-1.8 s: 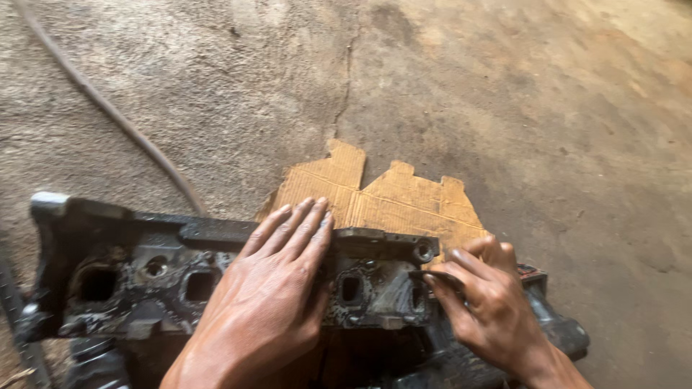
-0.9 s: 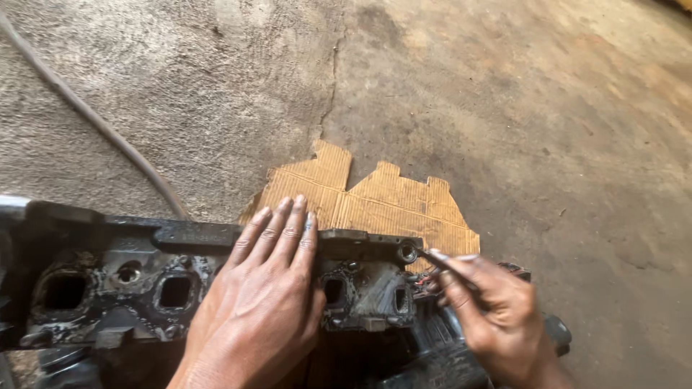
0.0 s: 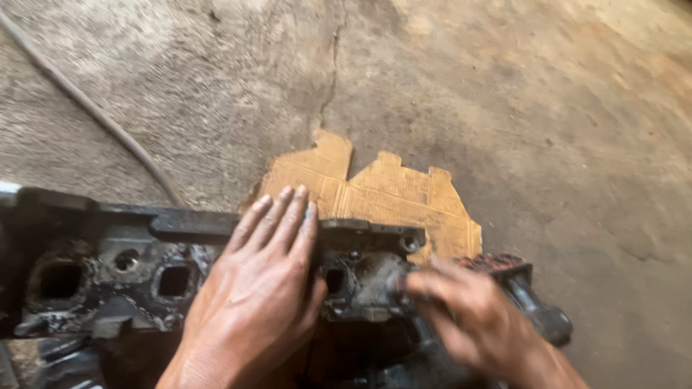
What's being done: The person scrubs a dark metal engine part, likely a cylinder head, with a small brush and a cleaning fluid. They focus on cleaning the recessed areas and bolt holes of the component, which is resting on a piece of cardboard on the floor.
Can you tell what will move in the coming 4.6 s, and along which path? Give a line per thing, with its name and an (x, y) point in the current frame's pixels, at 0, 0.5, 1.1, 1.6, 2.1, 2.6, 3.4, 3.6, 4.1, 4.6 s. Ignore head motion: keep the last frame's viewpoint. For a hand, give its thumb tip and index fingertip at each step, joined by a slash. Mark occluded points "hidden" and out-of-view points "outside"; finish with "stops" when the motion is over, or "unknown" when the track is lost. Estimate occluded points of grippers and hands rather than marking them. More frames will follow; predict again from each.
small flat metal scraper blade: (422, 292) (444, 318) (453, 315) (436, 337) (438, 339) (429, 320) (438, 339) (423, 334) (430, 333) (398, 293)
left hand: (324, 273)/(308, 192) (324, 273)/(311, 196) (324, 267)/(308, 196) (359, 317)/(340, 209) (359, 318)/(346, 212) (367, 321)/(347, 213) (363, 326)/(346, 217) (363, 325)/(344, 213) (307, 289)/(338, 205) (304, 324)/(256, 199)
right hand: (420, 311)/(403, 293) (438, 320)/(429, 308) (451, 313)/(441, 299) (444, 335)/(430, 311) (456, 343)/(435, 313) (427, 325)/(424, 312) (430, 335)/(421, 326) (418, 329)/(413, 325) (428, 329)/(405, 326) (398, 295)/(403, 285)

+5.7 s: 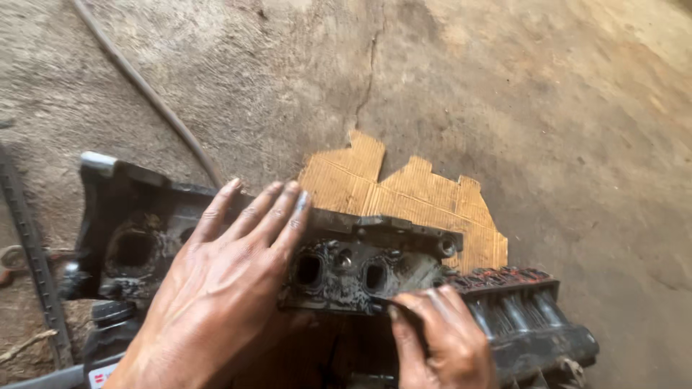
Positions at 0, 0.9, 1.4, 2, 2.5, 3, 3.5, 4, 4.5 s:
small flat metal scraper blade: (398, 307) (389, 255) (362, 279) (374, 283) (378, 286) (374, 276) (337, 301) (342, 296) (319, 293)
left hand: (299, 298)/(296, 197) (298, 321)/(291, 201) (293, 310)/(294, 202) (294, 306)/(295, 199) (283, 300)/(294, 204) (279, 296)/(291, 203) (265, 265)/(296, 188) (300, 307)/(290, 193) (274, 284)/(270, 198)
right hand: (395, 305)/(396, 295) (395, 264)/(393, 255) (363, 286)/(368, 273) (378, 285)/(374, 284) (383, 285)/(375, 281) (381, 291)/(385, 274) (369, 329)/(353, 290) (372, 319)/(359, 288) (342, 330)/(336, 293)

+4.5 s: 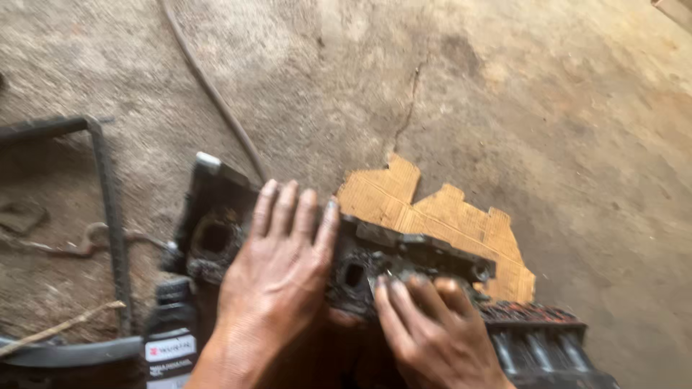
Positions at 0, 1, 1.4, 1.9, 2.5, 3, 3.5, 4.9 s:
small flat metal scraper blade: (375, 289) (442, 315) (422, 312) (423, 315) (425, 309) (399, 316) (381, 317) (374, 264)
left hand: (338, 275)/(343, 201) (316, 256)/(347, 195) (315, 265)/(344, 206) (337, 307)/(340, 199) (329, 294)/(340, 204) (338, 303)/(336, 197) (344, 310)/(339, 191) (325, 317)/(295, 186)
right hand: (394, 324)/(390, 291) (429, 301)/(446, 301) (409, 307)/(419, 310) (416, 309)/(423, 325) (414, 302)/(429, 317) (408, 339)/(399, 304) (396, 331)/(381, 298) (374, 267)/(377, 255)

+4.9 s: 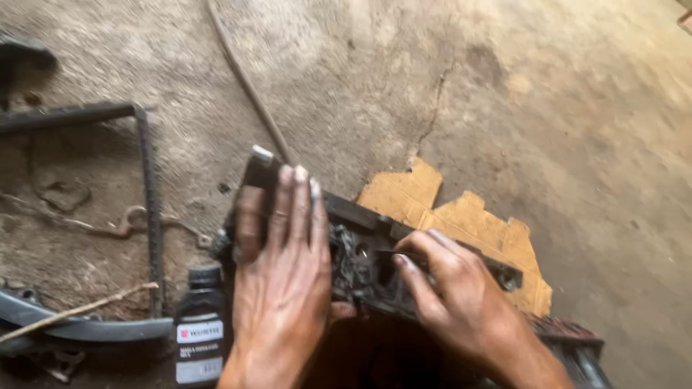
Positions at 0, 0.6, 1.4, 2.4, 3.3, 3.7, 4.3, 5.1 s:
small flat metal scraper blade: (398, 258) (382, 271) (404, 253) (423, 244) (420, 264) (425, 276) (414, 279) (436, 320)
left hand: (343, 310)/(322, 178) (350, 320)/(317, 182) (353, 307)/(316, 179) (356, 322)/(315, 185) (349, 314)/(315, 185) (351, 318)/(311, 183) (318, 279)/(318, 183) (351, 307)/(318, 185)
right hand: (398, 261)/(401, 250) (380, 268)/(394, 262) (405, 248)/(415, 246) (425, 254)/(438, 257) (433, 283)/(424, 259) (431, 306)/(417, 280) (405, 286)/(407, 270) (423, 310)/(427, 302)

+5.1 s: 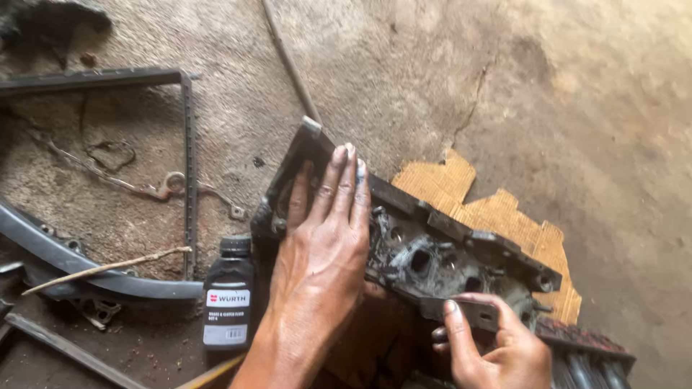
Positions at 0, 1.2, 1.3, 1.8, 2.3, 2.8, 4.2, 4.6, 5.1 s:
small flat metal scraper blade: (460, 313) (441, 283) (450, 290) (435, 257) (415, 259) (442, 260) (430, 296) (474, 319) (461, 304)
left hand: (375, 290)/(357, 163) (376, 292)/(357, 160) (379, 300)/(357, 162) (368, 303)/(356, 167) (372, 296)/(360, 166) (378, 297)/(358, 163) (372, 298)/(358, 166) (360, 289)/(351, 170) (380, 289)/(357, 154)
right hand: (448, 302)/(452, 295) (431, 278)/(438, 272) (441, 278)/(447, 274) (430, 255)/(426, 247) (411, 265)/(408, 253) (430, 260)/(431, 252) (418, 293)/(423, 291) (462, 298)/(471, 300) (446, 287)/(457, 282)

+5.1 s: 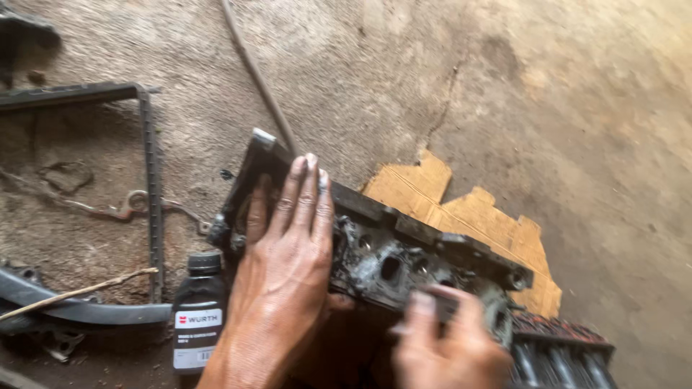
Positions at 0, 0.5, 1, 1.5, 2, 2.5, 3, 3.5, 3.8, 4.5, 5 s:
small flat metal scraper blade: (437, 307) (428, 309) (423, 305) (414, 305) (428, 280) (434, 298) (429, 299) (409, 295) (405, 291) (408, 282) (448, 251)
left hand: (354, 297)/(319, 160) (353, 297)/(316, 163) (351, 304)/(322, 167) (346, 302)/(317, 165) (347, 296)/(317, 167) (347, 307)/(315, 166) (345, 299)/(316, 159) (356, 297)/(348, 167) (342, 303)/(345, 180) (351, 310)/(348, 186) (355, 306)/(355, 188)
right hand: (421, 290)/(432, 284) (424, 308)/(424, 284) (430, 299)/(424, 278) (428, 310)/(414, 269) (447, 295)/(427, 262) (444, 331)/(425, 303) (439, 299)/(420, 281) (434, 310)/(415, 275) (421, 296)/(410, 267) (419, 292)/(402, 264) (430, 242)/(441, 255)

